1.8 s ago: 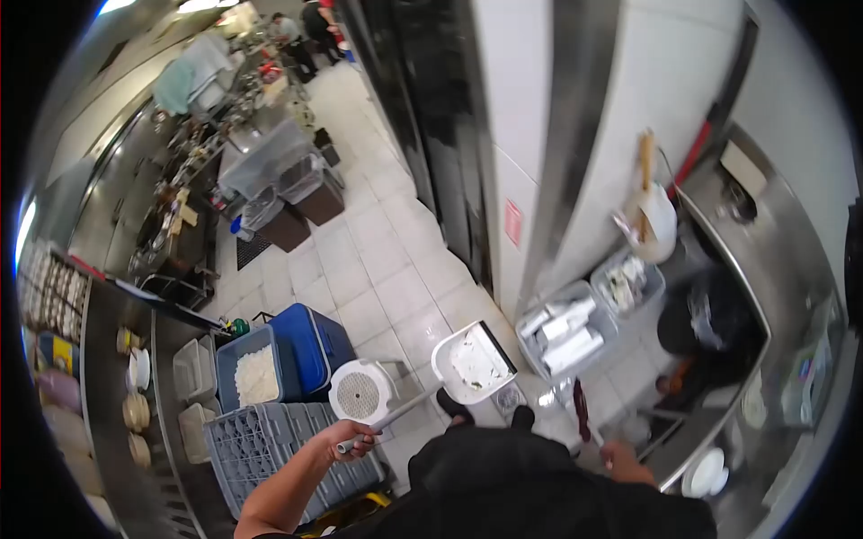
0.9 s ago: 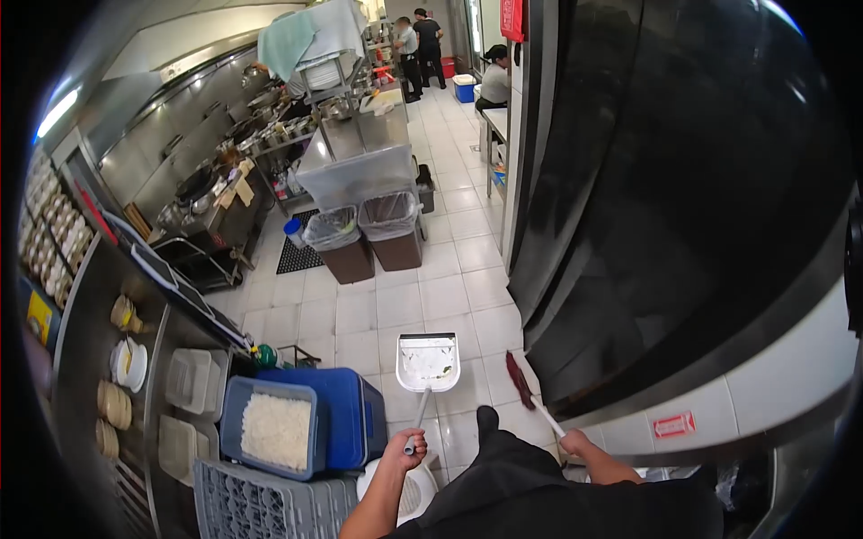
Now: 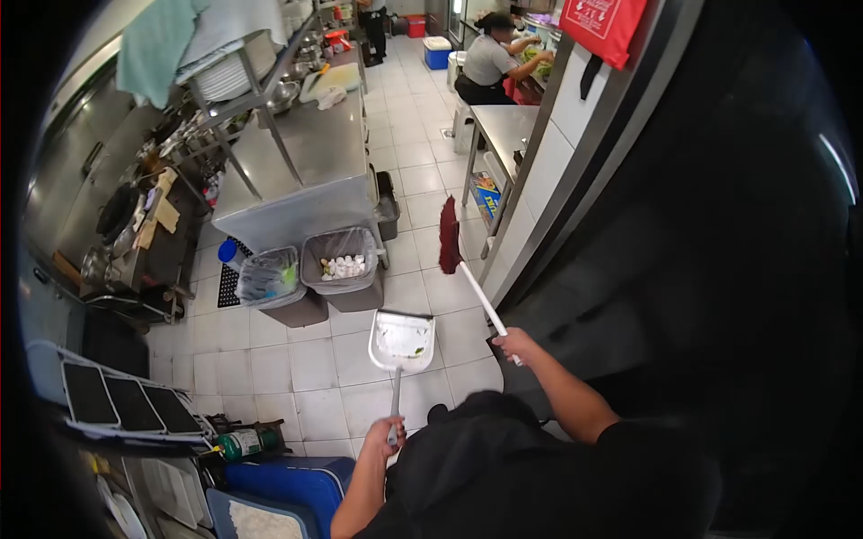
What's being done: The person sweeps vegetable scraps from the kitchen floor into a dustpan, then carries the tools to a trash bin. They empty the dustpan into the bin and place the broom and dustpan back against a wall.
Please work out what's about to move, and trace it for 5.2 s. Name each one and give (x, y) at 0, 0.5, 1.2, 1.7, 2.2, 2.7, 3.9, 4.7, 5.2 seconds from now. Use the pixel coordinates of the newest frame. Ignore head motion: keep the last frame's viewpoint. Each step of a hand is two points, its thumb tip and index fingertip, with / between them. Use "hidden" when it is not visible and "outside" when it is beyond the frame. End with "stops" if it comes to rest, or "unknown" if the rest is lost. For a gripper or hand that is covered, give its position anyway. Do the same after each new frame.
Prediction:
white long-handled dustpan: (402, 342) (445, 176) (424, 98) (419, 62) (406, 50) (404, 36) (392, 20) (371, 15) (366, 29)
red-bristled broom with white handle: (452, 240) (442, 115) (423, 59) (427, 48) (416, 34) (427, 32) (406, 25) (365, 15) (356, 31)
left hand: (402, 418)/(397, 423) (433, 224)/(431, 226) (417, 119)/(416, 119) (412, 75)/(412, 76) (401, 57)/(400, 57) (396, 43)/(396, 43) (392, 23)/(392, 23) (378, 14)/(379, 14) (376, 24)/(377, 27)
right hand: (494, 340)/(499, 341) (472, 191)/(475, 194) (446, 105)/(450, 108) (449, 77)/(452, 81) (434, 55)/(436, 58) (436, 44)/(438, 46) (426, 25)/(427, 27) (382, 11)/(382, 12) (371, 25)/(370, 26)

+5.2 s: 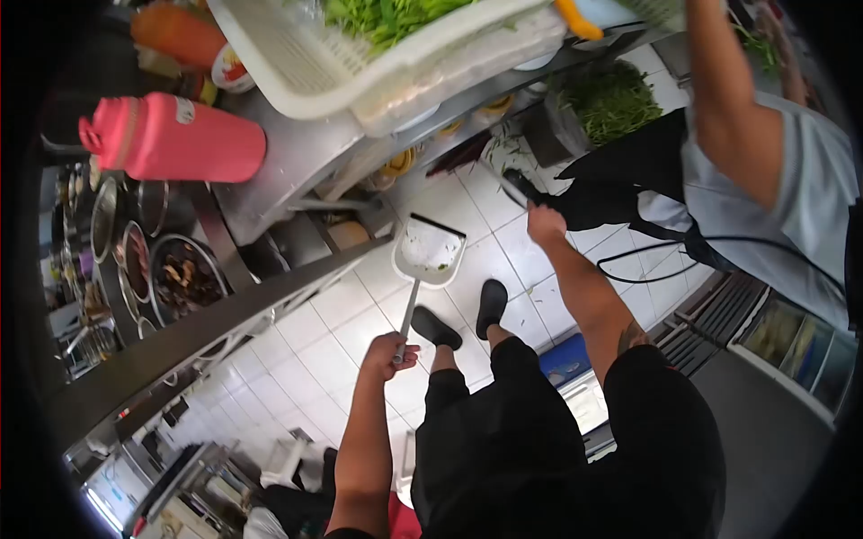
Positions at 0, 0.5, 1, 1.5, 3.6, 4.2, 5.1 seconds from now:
white long-handled dustpan: (427, 252) (423, 243) (429, 231) (439, 230) (490, 250) (480, 279) (486, 276)
red-bristled broom with white handle: (461, 158) (492, 148) (489, 148) (478, 199) (529, 265) (558, 329) (475, 295)
left hand: (403, 338)/(406, 336) (397, 327)/(398, 326) (410, 298)/(409, 299) (439, 276)/(433, 276) (471, 293)/(472, 285) (461, 315)/(463, 308) (455, 311)/(459, 306)
right hand: (536, 217)/(534, 206) (517, 197)/(521, 191) (525, 213)/(528, 207) (543, 282)/(543, 267) (519, 325)/(522, 330) (515, 380)/(517, 380) (474, 380)/(473, 379)

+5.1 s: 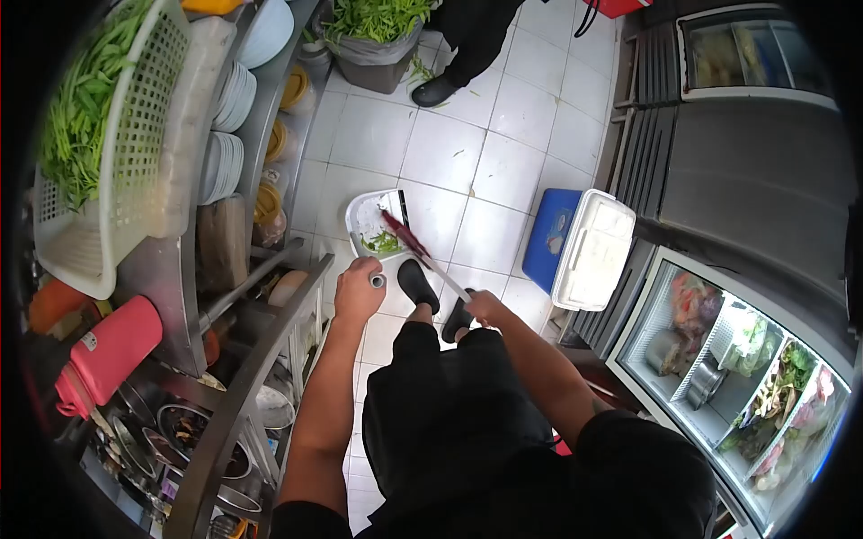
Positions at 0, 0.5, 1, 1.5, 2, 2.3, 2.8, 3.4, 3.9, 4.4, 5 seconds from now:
white long-handled dustpan: (376, 225) (380, 224) (374, 225) (370, 224) (396, 235) (499, 180) (608, 112) (608, 104) (583, 93) (559, 90) (512, 104)
red-bristled broom with white handle: (407, 239) (408, 235) (494, 160) (435, 178) (440, 206) (610, 124) (614, 136) (604, 134) (612, 103) (572, 95) (513, 99)
left hand: (378, 276)/(377, 270) (366, 277)/(367, 270) (354, 292)/(353, 285) (341, 312)/(339, 305) (349, 309)/(349, 305) (432, 246)/(432, 242) (589, 144)/(590, 139) (594, 124)/(593, 120) (565, 132)/(566, 125) (545, 138)/(544, 131) (489, 167)/(487, 160)
right hand: (471, 308)/(471, 307) (443, 306)/(448, 304) (496, 232)/(499, 236) (489, 259)/(492, 252) (507, 281)/(505, 275) (624, 204)/(624, 202) (605, 184)/(605, 185) (593, 184)/(591, 186) (618, 162)/(616, 163) (612, 178)/(608, 175) (585, 161)/(581, 163)

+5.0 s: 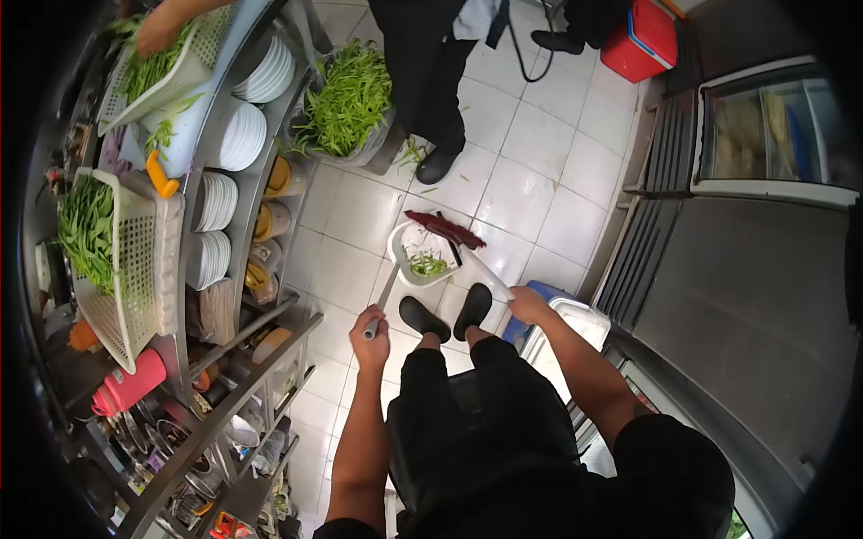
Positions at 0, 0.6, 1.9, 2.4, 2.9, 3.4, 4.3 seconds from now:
white long-handled dustpan: (422, 253) (321, 230) (312, 232) (306, 233) (302, 215) (307, 197) (317, 190)
red-bristled broom with white handle: (446, 230) (446, 195) (362, 152) (335, 204) (352, 146) (480, 141) (485, 123)
left hand: (382, 321)/(381, 315) (318, 276)/(316, 272) (325, 267)/(324, 263) (320, 288)/(319, 282) (317, 249)/(314, 244) (316, 232)/(314, 228) (321, 231)/(320, 227)
right hand: (511, 302)/(510, 301) (497, 274)/(499, 273) (412, 150)/(414, 149) (414, 206)/(418, 209) (428, 197)/(427, 196) (539, 207)/(543, 201) (527, 157)/(532, 157)

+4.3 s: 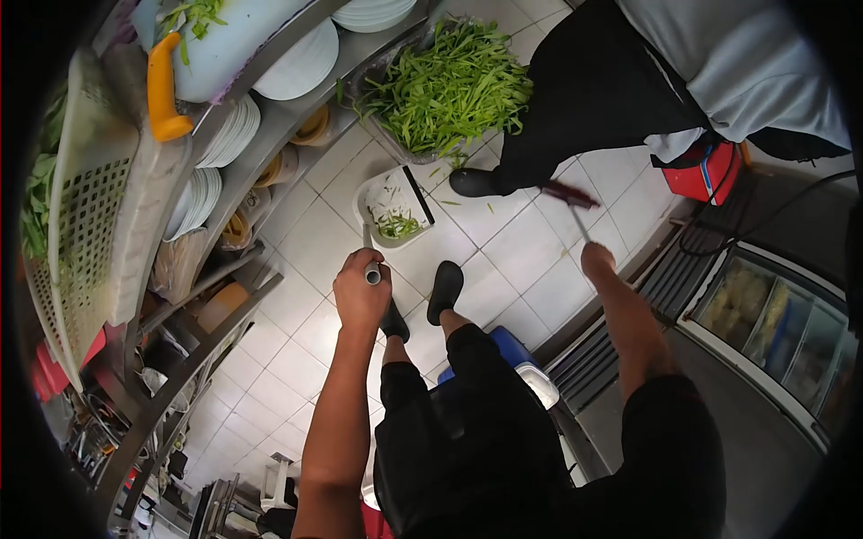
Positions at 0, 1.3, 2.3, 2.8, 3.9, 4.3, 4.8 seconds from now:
white long-handled dustpan: (392, 208) (348, 221) (331, 222) (336, 225) (411, 182) (414, 188) (407, 200)
red-bristled broom with white handle: (568, 195) (487, 231) (456, 205) (434, 192) (543, 98) (489, 176) (516, 135)
left hand: (378, 266)/(379, 259) (379, 254)/(381, 244) (370, 256)/(369, 248) (364, 266)/(363, 258) (378, 243)/(378, 235) (389, 244)/(388, 237) (383, 256)/(382, 248)
right hand: (589, 253)/(590, 253) (516, 289)/(520, 288) (499, 290)/(502, 291) (452, 239)/(456, 238) (537, 148)/(539, 147) (503, 252)/(503, 250) (525, 195)/(526, 197)

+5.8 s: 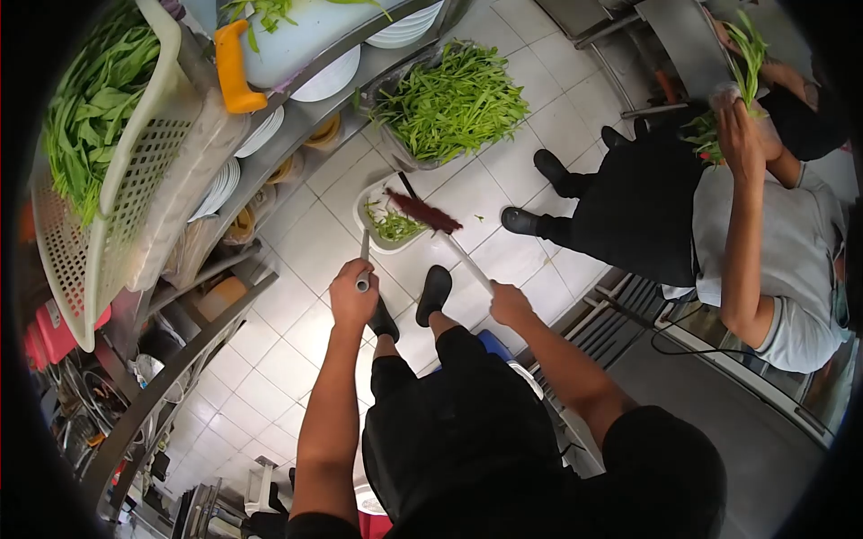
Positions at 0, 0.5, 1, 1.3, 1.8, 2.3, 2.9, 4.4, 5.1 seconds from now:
white long-handled dustpan: (390, 216) (376, 233) (371, 242) (363, 243) (359, 251) (350, 274) (349, 300) (374, 523) (317, 523)
red-bristled broom with white handle: (425, 213) (388, 238) (414, 229) (461, 197) (402, 235) (348, 272) (354, 282) (309, 428) (280, 437)
left hand: (372, 275)/(371, 267) (368, 289)/(368, 282) (371, 291)/(371, 283) (352, 299)/(351, 293) (327, 311)/(327, 304) (311, 333)/(311, 326) (289, 343)/(290, 340) outside/(391, 530) outside/(352, 536)
right hand: (495, 298)/(496, 286) (461, 316)/(461, 305) (477, 301)/(479, 290) (497, 279)/(499, 271) (484, 309)/(485, 303) (427, 337)/(430, 333) (423, 354)/(426, 351) (396, 413)/(402, 415) (313, 427)/(316, 431)

